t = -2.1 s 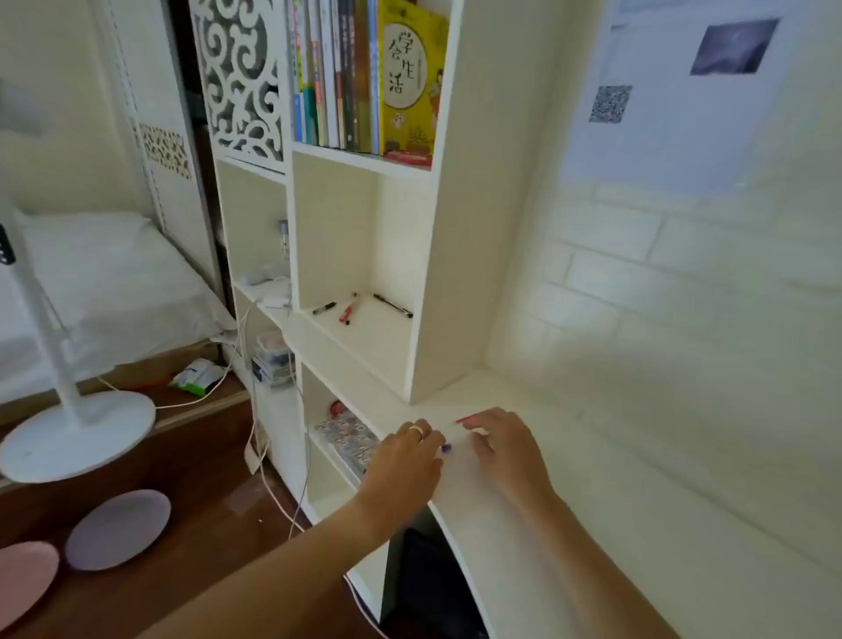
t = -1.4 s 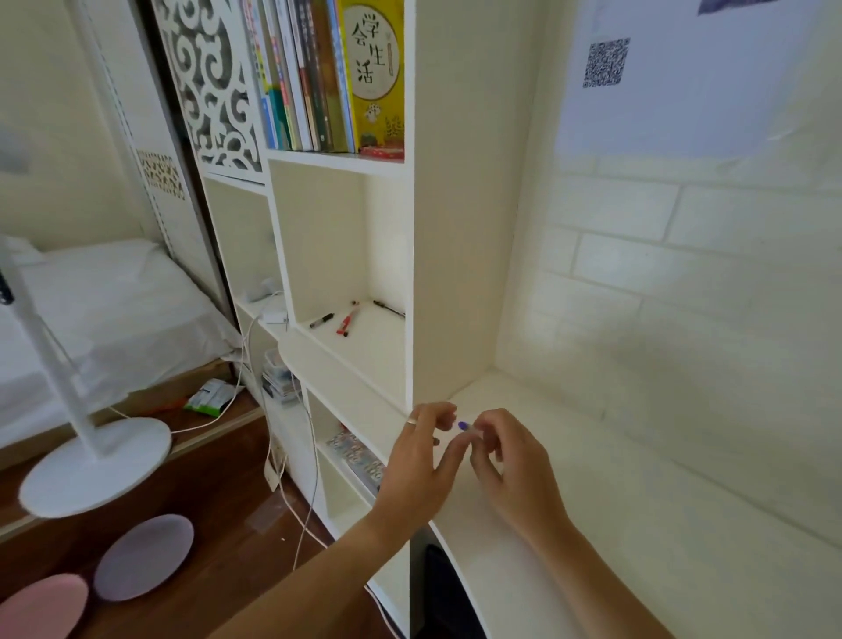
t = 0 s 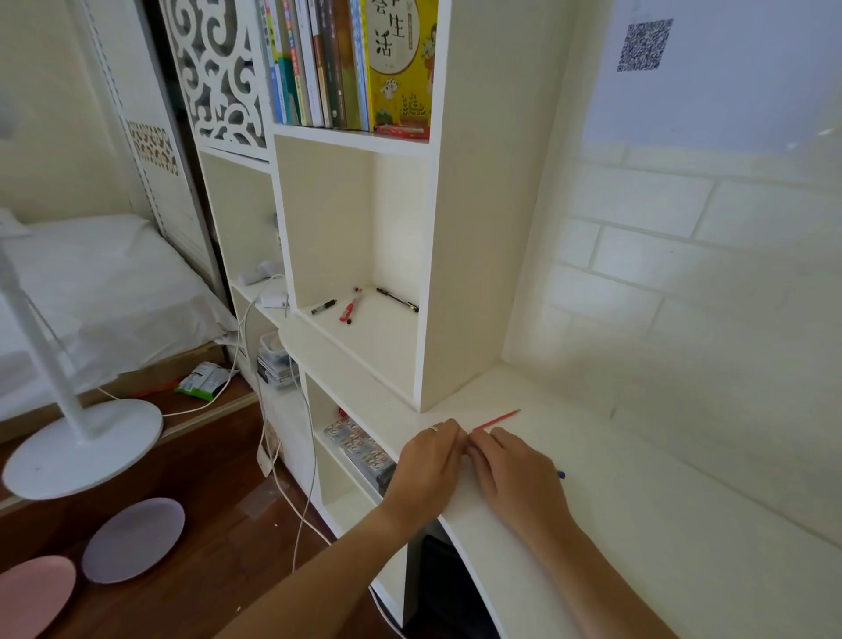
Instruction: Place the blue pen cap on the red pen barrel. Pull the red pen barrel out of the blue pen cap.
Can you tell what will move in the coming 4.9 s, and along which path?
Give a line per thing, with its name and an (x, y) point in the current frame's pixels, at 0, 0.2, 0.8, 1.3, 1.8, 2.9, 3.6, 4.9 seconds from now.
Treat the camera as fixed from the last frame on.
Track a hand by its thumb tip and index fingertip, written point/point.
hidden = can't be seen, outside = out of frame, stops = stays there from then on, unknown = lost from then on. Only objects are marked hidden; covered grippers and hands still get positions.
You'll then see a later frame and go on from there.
small blue pen end cap: (560, 474) (562, 479) (566, 480) (565, 471) (556, 458) (503, 431) stops
left hand: (459, 431)/(460, 452) (457, 435)/(457, 453) (437, 420)/(441, 415) (431, 412)/(427, 413) (454, 439)/(469, 423) (459, 446)/(467, 440) (449, 456)/(467, 443) (457, 447)/(469, 438)
right hand: (474, 447)/(474, 449) (471, 446)/(470, 444) (492, 434)/(493, 438) (497, 439)/(491, 435) (486, 441)/(477, 430) (519, 427)/(509, 450) (509, 427)/(506, 454) (513, 424)/(500, 438)

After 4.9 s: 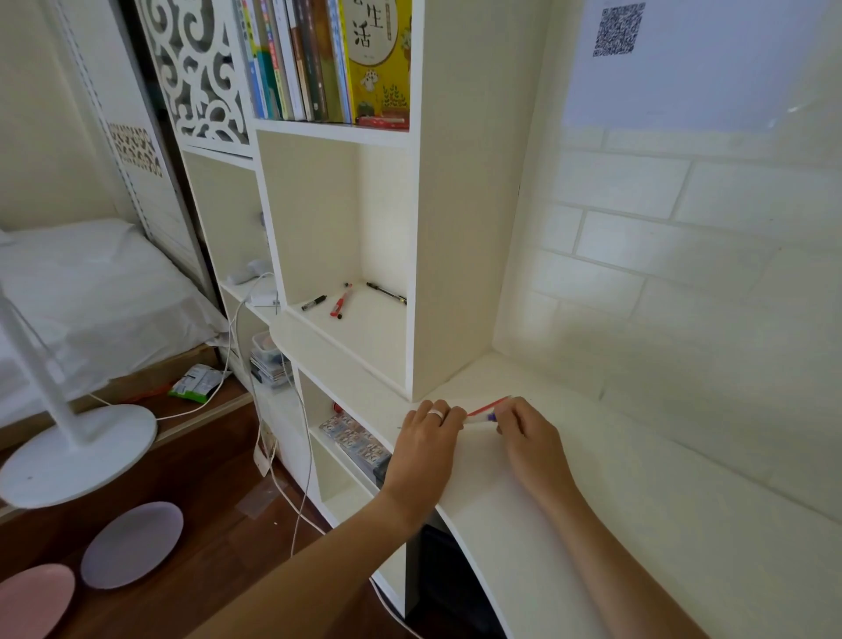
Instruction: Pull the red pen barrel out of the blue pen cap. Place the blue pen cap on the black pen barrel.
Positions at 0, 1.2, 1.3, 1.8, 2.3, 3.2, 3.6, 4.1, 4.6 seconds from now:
small blue pen end cap: (492, 418) (495, 417) (500, 411) (478, 382) (476, 384) stops
dark ink refill: hidden hidden hidden hidden hidden hidden hidden (473, 421) (518, 412)
right hand: (503, 408)/(491, 423) (503, 412)/(499, 426) (506, 413)/(503, 417) (488, 386)/(480, 381) (479, 390)/(472, 385) (495, 425)/(490, 423) (512, 417)/(504, 422) (518, 421)/(508, 410) (573, 417)/(558, 414)

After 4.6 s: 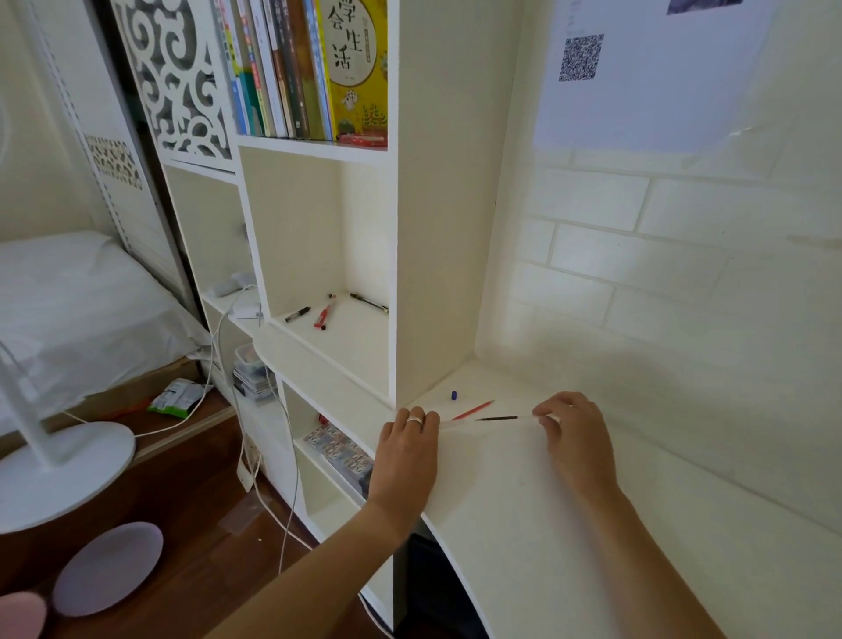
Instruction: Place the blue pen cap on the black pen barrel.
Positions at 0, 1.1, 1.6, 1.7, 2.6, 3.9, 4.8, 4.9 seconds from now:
red ink refill: (472, 411) (472, 411) (477, 415) (481, 412) (474, 409) (456, 422) (447, 421) hidden
dark ink refill: (499, 418) (451, 409) stops
right hand: (551, 422)/(537, 419) (474, 409)/(464, 414) (498, 408)/(490, 413) (502, 406)/(495, 413) (491, 396)/(492, 399) (473, 414)/(472, 422) (471, 405)/(466, 414) (475, 398)/(471, 404)

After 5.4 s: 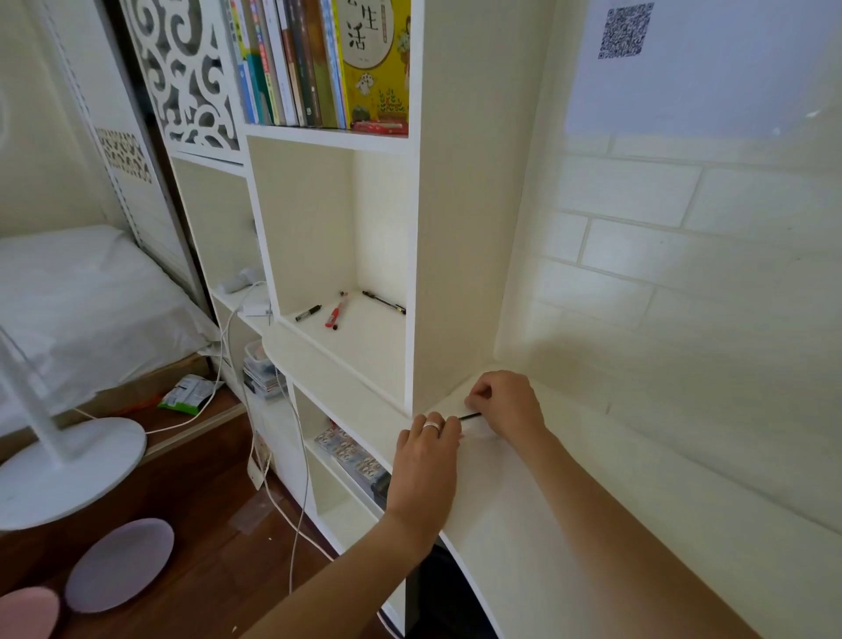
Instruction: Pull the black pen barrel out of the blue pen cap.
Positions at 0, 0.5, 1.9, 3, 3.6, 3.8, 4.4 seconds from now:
small blue pen end cap: (483, 412) (492, 421) (485, 431) stops
right hand: (471, 399)/(474, 402) (499, 421)/(491, 417) (486, 431)/(487, 426) (493, 421)/(490, 444) stops

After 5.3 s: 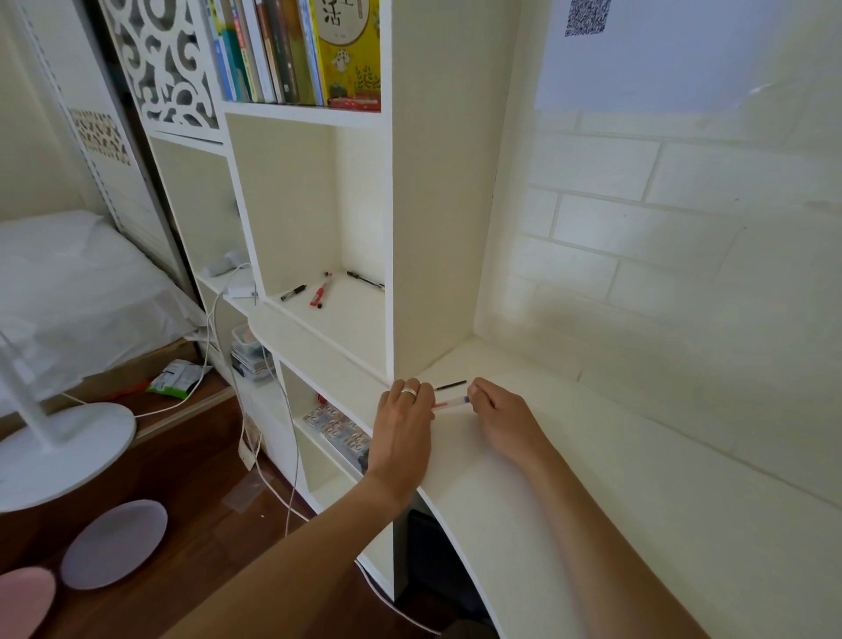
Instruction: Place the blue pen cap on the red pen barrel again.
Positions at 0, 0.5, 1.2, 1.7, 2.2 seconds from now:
clear pen barrel: (447, 404) (449, 400) (460, 389) (448, 395) (445, 399)
red ink refill: (445, 404) (448, 400) (456, 389) (446, 395) (444, 399)
left hand: (415, 416)/(430, 409) (428, 414)/(437, 404) (410, 397)/(408, 386) (400, 406)/(420, 393) (407, 407)/(425, 400)
right hand: (476, 388)/(475, 411) (462, 399)/(446, 382) (490, 398)/(476, 390) (485, 398)/(470, 392) (471, 397)/(462, 396)

